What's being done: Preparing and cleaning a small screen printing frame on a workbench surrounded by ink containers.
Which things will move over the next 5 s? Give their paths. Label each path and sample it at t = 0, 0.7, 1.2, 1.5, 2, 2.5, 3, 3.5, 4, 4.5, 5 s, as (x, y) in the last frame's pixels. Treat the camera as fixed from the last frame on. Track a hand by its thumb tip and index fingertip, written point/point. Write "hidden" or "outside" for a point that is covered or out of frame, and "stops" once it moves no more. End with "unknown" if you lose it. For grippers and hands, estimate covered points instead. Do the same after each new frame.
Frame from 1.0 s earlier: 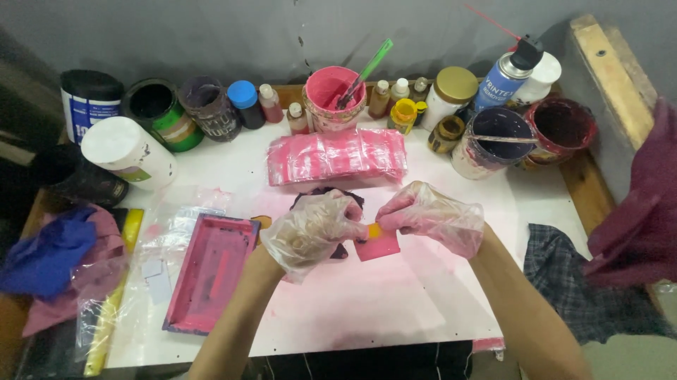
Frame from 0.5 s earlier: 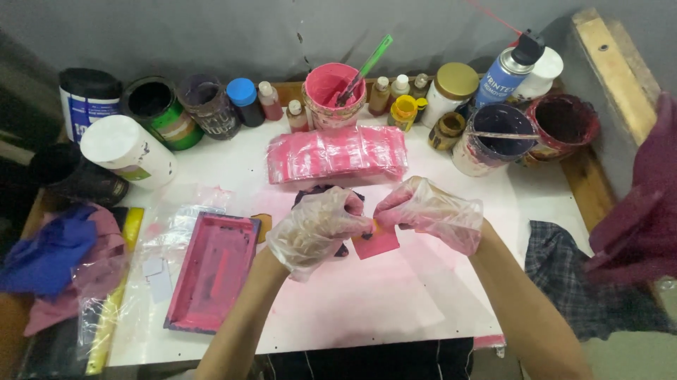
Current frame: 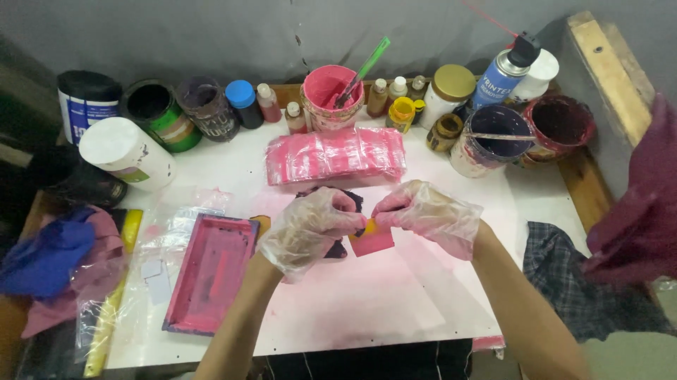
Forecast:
small yellow squeegee with pink ink: (371, 237) (423, 241) (401, 239) (363, 234) (356, 227) (372, 218) (373, 218) (379, 212) (372, 217) (374, 225) (362, 228)
small dark wiping scrap: hidden hidden (376, 213) hidden hidden hidden (375, 222) (374, 220) (372, 217) (365, 219) (358, 211)
left hand: (368, 228)/(357, 222) (347, 209)/(350, 204) (368, 207)/(366, 202) (363, 199)/(363, 198) (359, 211)/(366, 216) (314, 194)/(312, 192) (363, 212)/(361, 217) (339, 236)/(346, 242) (349, 211)/(345, 203) (345, 193)/(333, 192) (344, 204)/(331, 210)
right hand: (373, 222)/(364, 213) (406, 218)/(401, 226) (383, 215)/(388, 213) (374, 213)/(374, 204) (371, 209)/(366, 197) (388, 213)/(389, 214) (391, 227)/(393, 228) (398, 213)/(403, 220) (388, 219)/(390, 226) (394, 221)/(395, 232) (382, 233)/(388, 242)

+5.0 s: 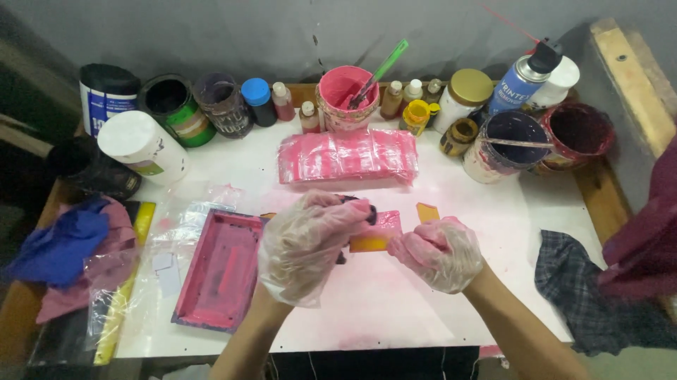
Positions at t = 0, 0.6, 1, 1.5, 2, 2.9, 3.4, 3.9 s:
small yellow squeegee with pink ink: (376, 231) (379, 241) (380, 232) (374, 229) (381, 222) (383, 232) (404, 217) (293, 182)
small dark wiping scrap: (372, 214) (379, 240) hidden hidden hidden hidden hidden hidden
left hand: (358, 207)/(345, 212) (367, 242)/(354, 232) (349, 216)/(339, 213) (363, 220)/(356, 231) (369, 228)/(353, 217) (361, 223)/(353, 218) (340, 218)/(331, 207) (328, 259)/(326, 231)
right hand: (395, 237)/(401, 246) (399, 234)/(402, 242) (402, 232)/(409, 242) (393, 221)/(398, 227) (392, 216)/(387, 212) (388, 215)/(392, 224) (414, 200)/(406, 192) (302, 172)/(307, 164)

